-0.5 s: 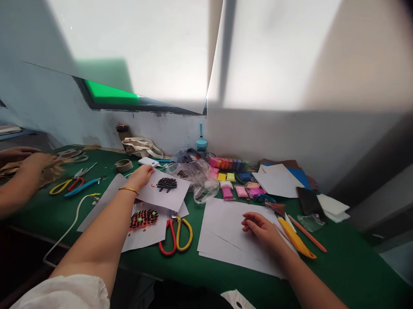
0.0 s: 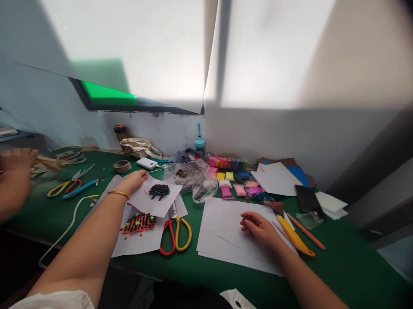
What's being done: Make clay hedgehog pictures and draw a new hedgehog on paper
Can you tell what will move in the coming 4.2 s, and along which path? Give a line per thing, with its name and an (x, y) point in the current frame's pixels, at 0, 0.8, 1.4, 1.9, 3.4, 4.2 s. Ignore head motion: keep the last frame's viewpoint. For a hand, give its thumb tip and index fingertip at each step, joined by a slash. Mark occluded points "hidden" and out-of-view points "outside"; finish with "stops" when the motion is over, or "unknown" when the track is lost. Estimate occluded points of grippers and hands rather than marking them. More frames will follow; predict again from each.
paper with black clay hedgehog: (156, 196) (156, 202) (144, 200) stops
small blank white paper sheet: (230, 221) (230, 221) (230, 222) (230, 220) (246, 210) (240, 214)
left hand: (147, 176)/(146, 179) (160, 176)/(160, 170) (217, 208)/(215, 209) (215, 193)/(214, 192) (236, 209)/(231, 188) (229, 202)/(225, 205)
right hand: (244, 219)/(240, 217) (243, 220)/(240, 217) (238, 241)/(233, 222) (238, 237)/(233, 222) (265, 204)/(266, 196) (260, 210)/(259, 213)

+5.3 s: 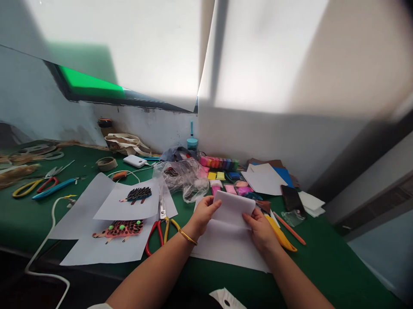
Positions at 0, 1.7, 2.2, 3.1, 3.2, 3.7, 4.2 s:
small blank white paper sheet: (233, 209) (230, 221) (233, 227) (233, 228) (234, 229) (230, 223) (229, 216)
left hand: (222, 202)/(221, 200) (225, 210)/(222, 211) (228, 215)/(224, 215) (229, 217)/(224, 216) (230, 217)/(224, 216) (224, 210)/(219, 212) (221, 205)/(218, 206)
right hand: (243, 213)/(242, 205) (240, 214)/(237, 209) (243, 211)/(239, 211) (246, 210)/(244, 210) (247, 210)/(247, 214) (241, 212)/(238, 213) (240, 213)/(237, 214)

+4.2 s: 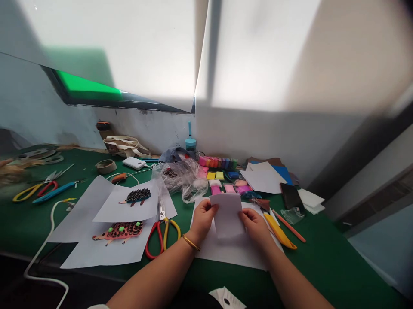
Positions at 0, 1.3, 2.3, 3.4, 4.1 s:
small blank white paper sheet: (227, 215) (232, 224) (234, 229) (228, 222) (223, 202)
left hand: (219, 205)/(217, 206) (216, 198)/(218, 195) (230, 215)/(229, 218) (222, 207)/(223, 210) (222, 205)/(222, 202)
right hand: (239, 212)/(236, 213) (247, 217)/(243, 220) (239, 218)/(234, 220) (241, 219)/(236, 213) (251, 220)/(246, 213)

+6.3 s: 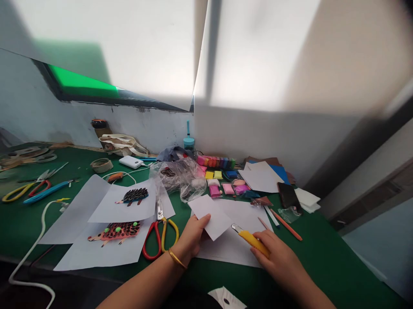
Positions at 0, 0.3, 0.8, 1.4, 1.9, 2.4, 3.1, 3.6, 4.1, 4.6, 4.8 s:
small blank white paper sheet: (210, 215) (209, 229) (208, 229) (208, 229) (208, 230) (210, 228) (210, 220) stops
yellow utility knife: (252, 240) (251, 247) (249, 246) (248, 243) (251, 240) (251, 238) (252, 232) (251, 233) (250, 238) (249, 243) (251, 247)
left hand: (212, 213)/(210, 213) (218, 248)/(208, 261) (227, 244)/(227, 224) (226, 246)/(227, 225) (226, 246)/(227, 225) (225, 248)/(226, 228) (234, 231)/(233, 226) (220, 237)/(221, 221) (224, 245)/(225, 227) (227, 249)/(222, 233) (227, 244)/(222, 233)
right hand: (254, 246)/(250, 239) (254, 252)/(250, 245) (254, 253)/(245, 239) (253, 247)/(246, 237) (255, 245)/(248, 235) (258, 244)/(251, 232) (256, 226)/(246, 226) (252, 232)/(248, 236) unknown

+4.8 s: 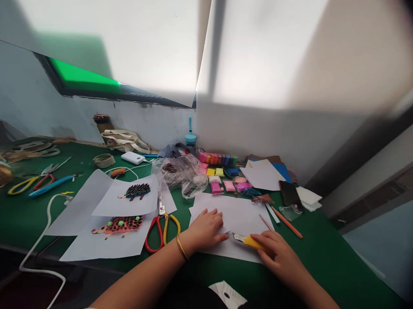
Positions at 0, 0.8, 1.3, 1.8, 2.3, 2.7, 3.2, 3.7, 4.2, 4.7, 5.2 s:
yellow utility knife: (252, 243) (250, 243) (250, 243) (247, 242) (245, 240) (246, 240) (245, 239) (244, 237) (243, 237) stops
left hand: (228, 240)/(223, 229) (225, 234)/(222, 231) (222, 229)/(220, 233) (226, 233)/(226, 222) (227, 236)/(222, 214) unknown
right hand: (259, 248)/(250, 237) (258, 249)/(249, 238) (258, 248)/(248, 237) (255, 248)/(245, 238) (254, 246)/(243, 235) (254, 244)/(243, 234) (253, 243)/(241, 233) (252, 242)/(240, 232) stops

